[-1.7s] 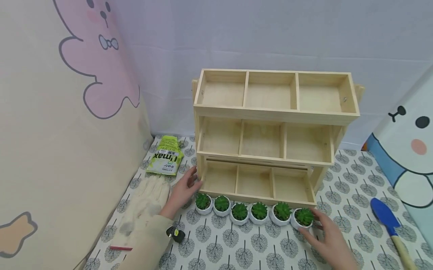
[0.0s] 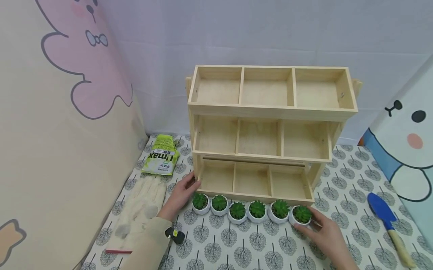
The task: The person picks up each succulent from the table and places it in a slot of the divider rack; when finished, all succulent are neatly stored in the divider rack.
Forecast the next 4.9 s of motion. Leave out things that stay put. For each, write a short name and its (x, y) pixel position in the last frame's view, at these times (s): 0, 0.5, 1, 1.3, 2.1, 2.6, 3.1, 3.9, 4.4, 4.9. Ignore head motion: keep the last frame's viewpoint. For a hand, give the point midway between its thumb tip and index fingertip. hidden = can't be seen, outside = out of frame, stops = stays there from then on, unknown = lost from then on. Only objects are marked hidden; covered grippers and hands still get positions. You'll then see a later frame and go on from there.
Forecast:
succulent in white pot: (301, 216) (303, 214) (305, 207) (304, 200) (295, 184) (290, 182) stops
right hand: (298, 215) (302, 213) (303, 207) (303, 200) (293, 183) (287, 182) (285, 182) (286, 181) (290, 181) (296, 188)

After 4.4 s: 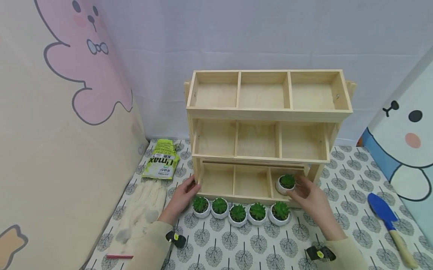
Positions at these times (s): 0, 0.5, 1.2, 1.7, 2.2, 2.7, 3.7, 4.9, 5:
succulent in white pot: (279, 213) (279, 213) (279, 213) (279, 213) (279, 213) (279, 213) (281, 213) (279, 197) (278, 195)
right hand: (290, 182) (296, 189) (293, 205) (281, 213) (277, 214) (277, 212) (280, 213) (278, 197) (277, 195)

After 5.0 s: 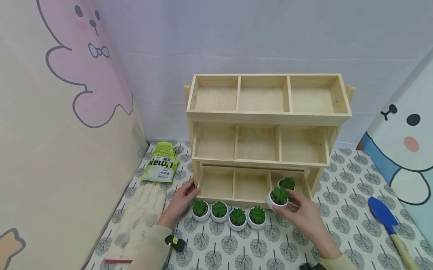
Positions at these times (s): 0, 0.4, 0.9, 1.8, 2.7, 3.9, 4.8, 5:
succulent in white pot: (278, 198) (273, 190) (265, 184) (253, 182) (250, 183) stops
right hand: (277, 198) (272, 190) (264, 184) (250, 180) (247, 183) (252, 184) (261, 198) (262, 202)

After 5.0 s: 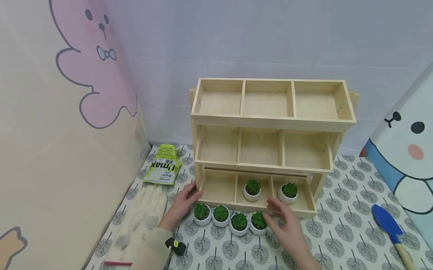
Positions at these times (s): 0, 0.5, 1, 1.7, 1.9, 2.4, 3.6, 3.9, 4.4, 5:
succulent in white pot: (258, 222) (258, 222) (259, 222) (259, 222) (259, 222) (260, 220) (252, 203) (243, 199) (233, 193) (227, 188)
right hand: (264, 207) (258, 219) (255, 221) (255, 220) (255, 221) (258, 219) (251, 202) (243, 198) (231, 193) (225, 188)

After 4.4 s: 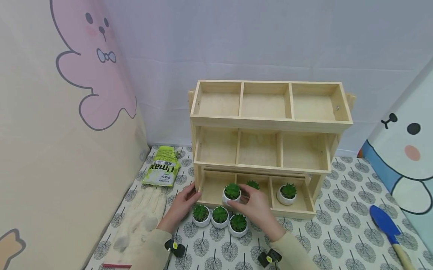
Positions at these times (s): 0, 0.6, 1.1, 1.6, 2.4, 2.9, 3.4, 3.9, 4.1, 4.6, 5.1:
succulent in white pot: (232, 194) (226, 189) (219, 187) (214, 188) (215, 190) stops
right hand: (230, 194) (224, 189) (215, 185) (210, 186) (213, 192) (214, 193) (216, 190) (227, 201) (232, 210) (237, 221) (233, 223)

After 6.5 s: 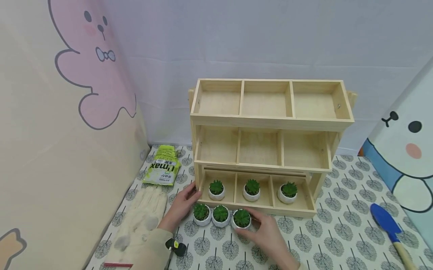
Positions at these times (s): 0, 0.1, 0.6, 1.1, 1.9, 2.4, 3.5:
succulent in white pot: (242, 220) (242, 218) (235, 195) (224, 161) (215, 149) (214, 149) (216, 152)
right hand: (237, 219) (237, 217) (231, 195) (220, 163) (212, 150) (213, 149) (218, 152)

